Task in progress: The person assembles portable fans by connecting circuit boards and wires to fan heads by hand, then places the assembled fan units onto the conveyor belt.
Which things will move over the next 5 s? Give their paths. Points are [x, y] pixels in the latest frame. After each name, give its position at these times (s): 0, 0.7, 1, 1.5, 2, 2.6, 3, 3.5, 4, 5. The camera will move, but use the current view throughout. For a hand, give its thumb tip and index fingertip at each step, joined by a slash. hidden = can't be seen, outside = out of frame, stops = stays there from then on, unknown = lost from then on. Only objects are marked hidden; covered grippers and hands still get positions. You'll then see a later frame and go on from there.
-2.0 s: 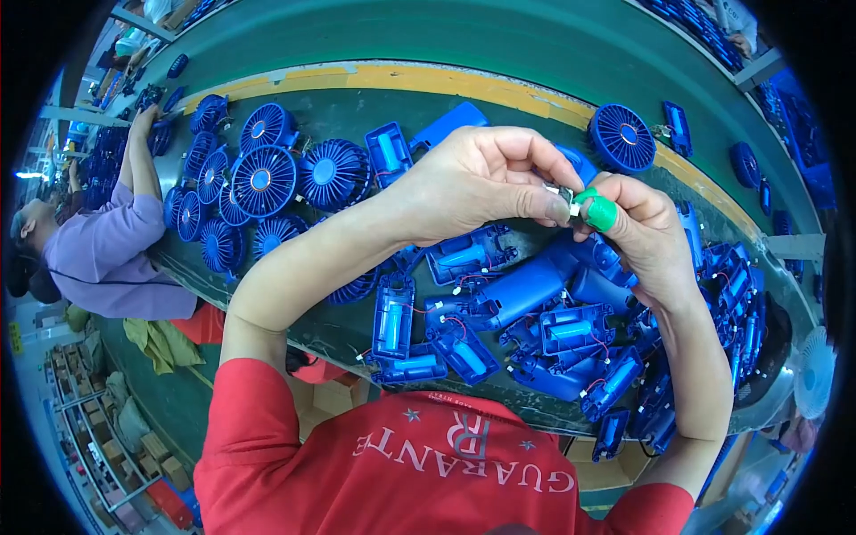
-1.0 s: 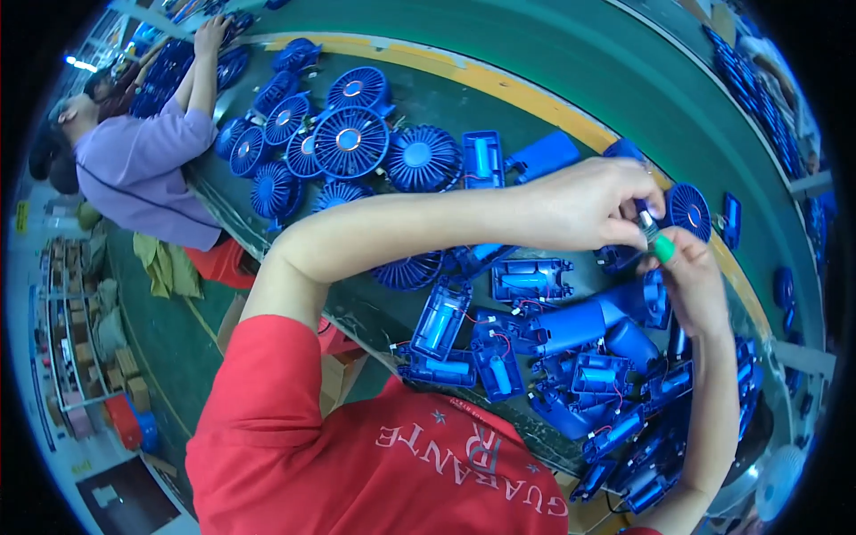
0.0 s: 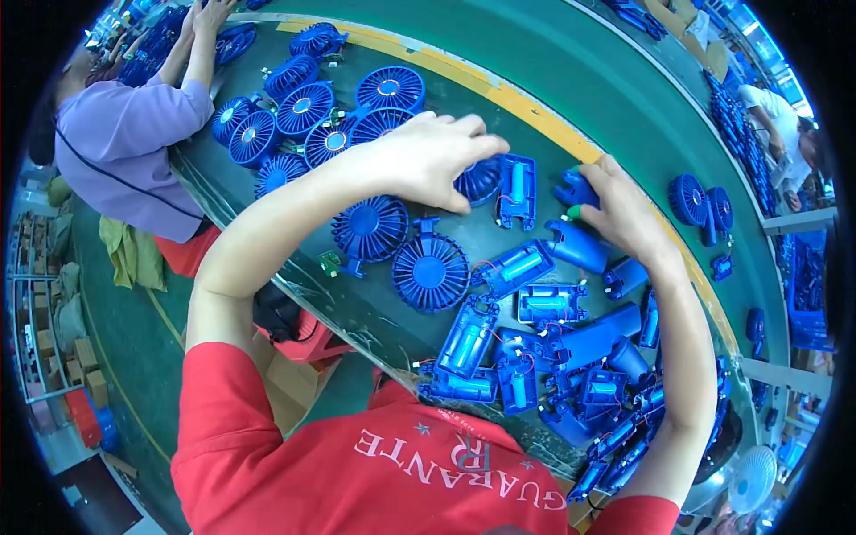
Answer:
blue round fan head: [477, 177] [510, 118] [515, 115] [499, 100] [514, 57] [614, 123] [683, 139] [683, 139] [683, 139] [685, 155]
blue round fan head: [381, 131] [381, 131] [381, 131] hidden hidden [484, 149] [448, 161] [434, 128] [526, 120] [526, 120]
blue battery handle shell: hidden hidden hidden hidden hidden hidden hidden hidden [690, 278] [733, 297]
blue battery handle shell: [575, 187] [607, 213] [607, 213] [607, 213] [607, 213] [607, 213] [596, 203] [604, 206] stops
left hand: [464, 214]/[507, 153] [484, 147]/[487, 100] [485, 133]/[490, 101] [483, 174]/[485, 152] [448, 145]/[433, 117] [496, 160]/[469, 128] [481, 179]/[456, 145] [446, 116]/[445, 97] [480, 122]/[472, 67] [702, 145]/[693, 131]
right hand: [593, 216]/[585, 179] [667, 302]/[666, 282] [641, 288]/[651, 267] [513, 132]/[542, 96] [557, 107]/[551, 87] [632, 127]/[629, 118] [664, 228]/[663, 209] [667, 256]/[670, 243] [697, 244]/[686, 235] [743, 280]/[736, 275]

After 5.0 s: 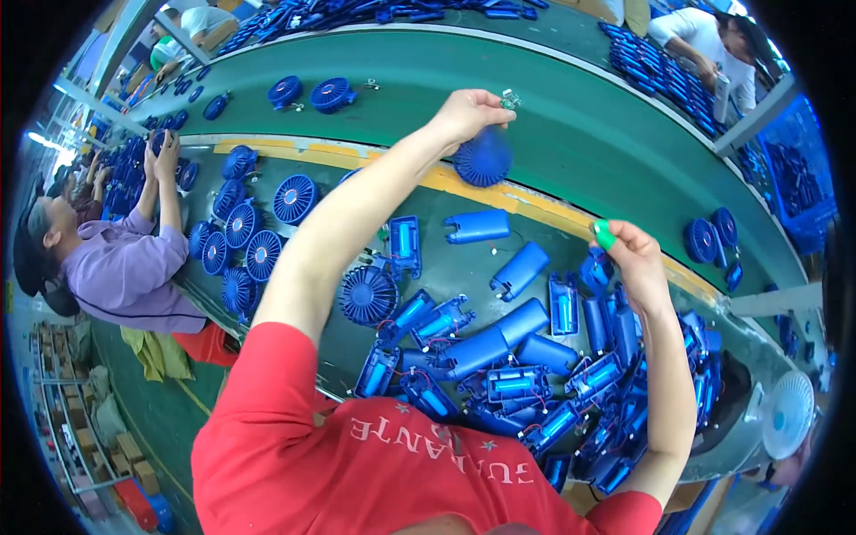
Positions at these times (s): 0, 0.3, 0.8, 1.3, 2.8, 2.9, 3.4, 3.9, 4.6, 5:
blue round fan head: [481, 156] [533, 211] [493, 316] [508, 272] [640, 252] stops
blue round fan head: [332, 94] [332, 94] [332, 94] [332, 94] [410, 131] [392, 127] [421, 125] [495, 208] [490, 294] [560, 219]
blue battery handle shell: [597, 267] [598, 278] [562, 323] [562, 289] [680, 253] stops
blue battery handle shell: [477, 226] [477, 226] [477, 226] [477, 226] [477, 226] [477, 226] [491, 238] [532, 263] [546, 305] [604, 203]
left hand: [517, 127]/[512, 116] [538, 214]/[553, 186] [537, 284]/[546, 270] [526, 255]/[533, 241] [417, 138]/[414, 132] [415, 150]/[419, 141] [466, 170]/[459, 163] [486, 217]/[492, 202] [508, 263]/[511, 250] [467, 147]/[471, 129]
right hand: [605, 244]/[598, 241] [603, 247]/[592, 246] [566, 288]/[557, 278] [547, 260]/[541, 262] [505, 250]/[494, 236] [496, 248]/[485, 233] [532, 232]/[524, 224] [539, 238]/[529, 229] [527, 261]/[523, 263] [631, 180]/[632, 167]

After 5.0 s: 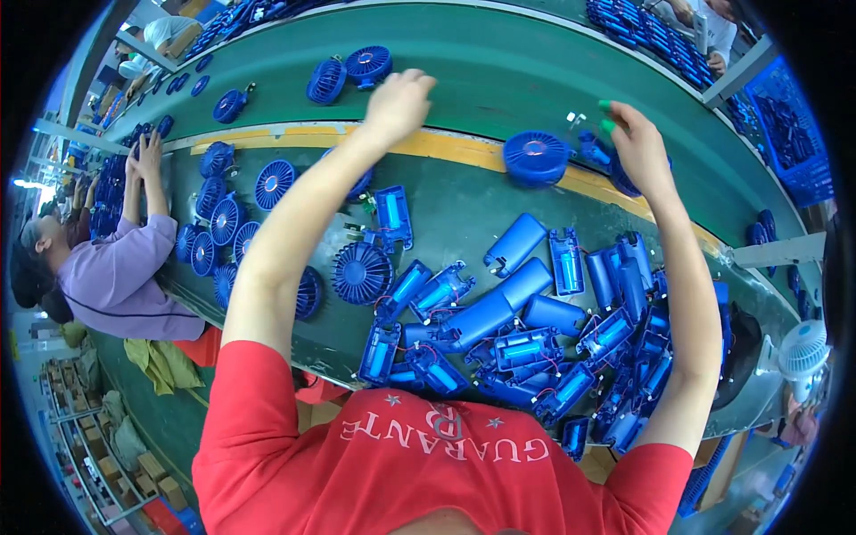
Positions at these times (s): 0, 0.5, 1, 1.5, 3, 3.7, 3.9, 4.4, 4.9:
blue round fan head: [368, 64] [401, 88] [387, 160] hidden [456, 192] [497, 175] [554, 187] [740, 237] [740, 237]
blue round fan head: [326, 80] [326, 80] [326, 80] [326, 80] [326, 80] [326, 80] [326, 80] [498, 99] [524, 159]
blue battery handle shell: [593, 150] [679, 165] stops
blue battery handle shell: hidden [524, 216] [525, 205] [504, 199] [556, 212] [553, 204] [565, 200] [686, 167] [686, 167]
left hand: [443, 108]/[445, 90] [425, 112]/[419, 112] [427, 153]/[415, 143] [446, 186]/[453, 168] [515, 167]/[512, 165] [535, 152]/[532, 149] [556, 155]/[556, 149] [612, 134]/[606, 114] [622, 182]/[620, 156]
right hand: [618, 125]/[617, 112] [553, 244]/[536, 219] [527, 185]/[527, 170] [507, 192]/[496, 169] [528, 173]/[523, 179] [556, 157]/[542, 163] [579, 159]/[568, 166] [709, 219]/[709, 208] [698, 273]/[692, 275]

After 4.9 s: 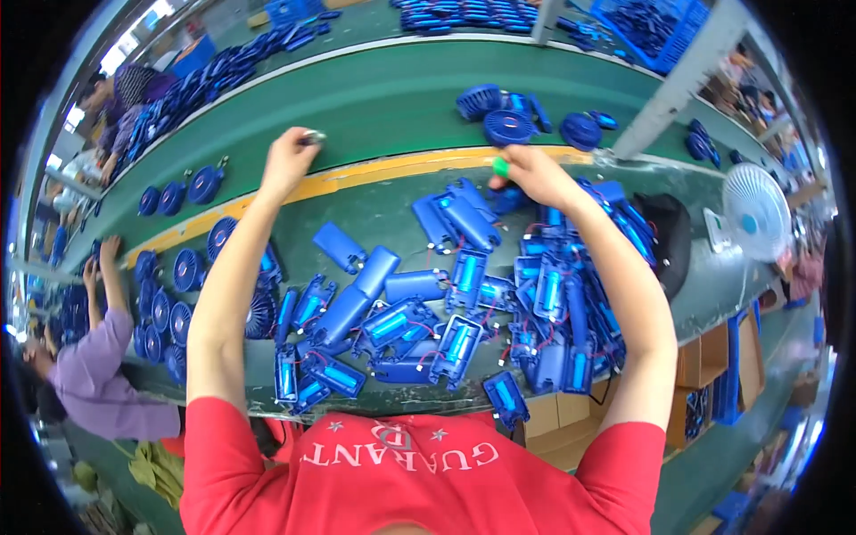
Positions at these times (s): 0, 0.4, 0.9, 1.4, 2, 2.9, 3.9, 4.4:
blue round fan head: [310, 177] [339, 222] [422, 324] [399, 365] [341, 440] [271, 265] [335, 173] [346, 124]
blue round fan head: [205, 185] [205, 185] [205, 185] [205, 185] [205, 185] [205, 185] [205, 185] [282, 161]
blue battery handle shell: [506, 198] [461, 217] [484, 253] [475, 288] [438, 265] [390, 236] [413, 151] [422, 144]
left hand: [353, 145]/[352, 129] [335, 186]/[333, 162] [414, 233]/[427, 213] [435, 262]/[446, 235] [384, 304]/[393, 275] [348, 210]/[354, 198] [367, 138]/[363, 127] [316, 156]/[311, 140]
right hand: [503, 176]/[504, 183] [473, 192]/[464, 176] [468, 223]/[455, 220] [462, 243]/[455, 249] [428, 263]/[429, 260] [378, 210]/[371, 208] [395, 116]/[397, 123] [413, 245]/[401, 241]

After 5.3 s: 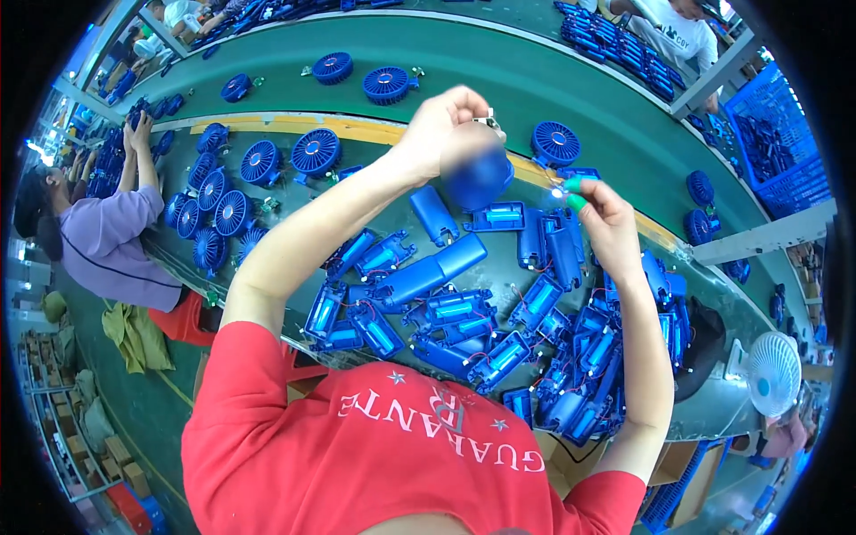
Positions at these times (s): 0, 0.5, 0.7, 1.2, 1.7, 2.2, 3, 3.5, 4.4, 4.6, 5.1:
blue round fan head: [477, 177] [412, 134] [428, 132] [458, 186] [506, 224] [504, 210] [522, 192] [535, 212] [640, 141] stops
blue round fan head: [387, 86] [387, 86] [387, 86] [387, 86] [387, 86] [387, 86] [387, 86] [387, 86] [476, 99] [485, 102] [516, 136]
blue battery handle shell: [499, 217] [499, 217] [483, 208] [520, 207] [557, 248] [545, 236] [554, 215] [575, 225] [631, 180] stops
left hand: [504, 146]/[495, 129] [440, 108]/[437, 90] [439, 113]/[450, 100] [496, 159]/[507, 154] [539, 192]/[551, 186] [538, 186]/[550, 179] [552, 181]/[557, 177] [564, 187]/[569, 186] [511, 133]/[509, 129] [509, 140]/[510, 137] [554, 157]/[555, 150]
right hand: [579, 211]/[572, 198] [493, 199]/[495, 184] [483, 189]/[481, 185] [537, 187]/[528, 174] [562, 204]/[552, 204] [555, 207]/[542, 211] [570, 199]/[564, 203] [576, 197]/[569, 206] [654, 254]/[656, 265] [653, 248]/[650, 251] [651, 220]/[642, 210]

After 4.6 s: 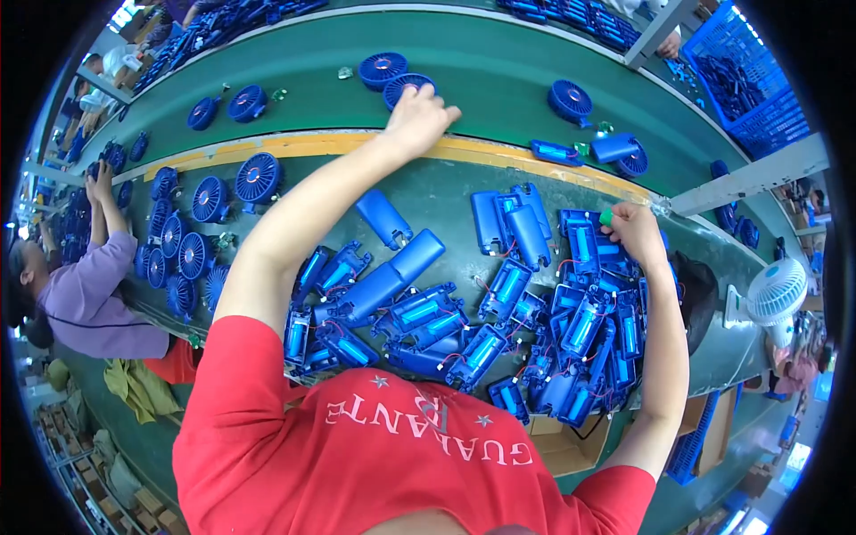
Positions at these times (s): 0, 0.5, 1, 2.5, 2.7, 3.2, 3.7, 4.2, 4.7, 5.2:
blue round fan head: [405, 92] [434, 126] [491, 204] [631, 111] stops
blue round fan head: [383, 70] [383, 70] [383, 70] [383, 70] [483, 55] [464, 137] [546, 260] [516, 238] [482, 207] [559, 120]
blue round fan head: [246, 103] [246, 103] [246, 103] [246, 103] [246, 103] [246, 103] [246, 103] [246, 103] [246, 103] [368, 92]
blue battery handle shell: hidden [596, 236] [521, 221] [638, 106] stops
blue battery handle shell: hidden hidden hidden [619, 217] [609, 213] [575, 198] [587, 234] [583, 237] [555, 203] [583, 150]
left hand: [440, 127]/[442, 123] [484, 137]/[485, 129] [517, 176]/[522, 168] [458, 85]/[462, 74] [463, 95]/[467, 89] [510, 120]/[511, 97] [558, 186]/[570, 182] [552, 192]/[566, 189] [528, 171]/[527, 170] [443, 120]/[441, 94]
right hand: [618, 215]/[616, 218] [608, 187]/[595, 178] [555, 189]/[544, 183] [609, 152]/[610, 160] [593, 201]/[601, 215] [602, 178]/[587, 165] [585, 202]/[570, 192] [576, 206]/[563, 204] [545, 178]/[539, 185] [606, 199]/[606, 188]

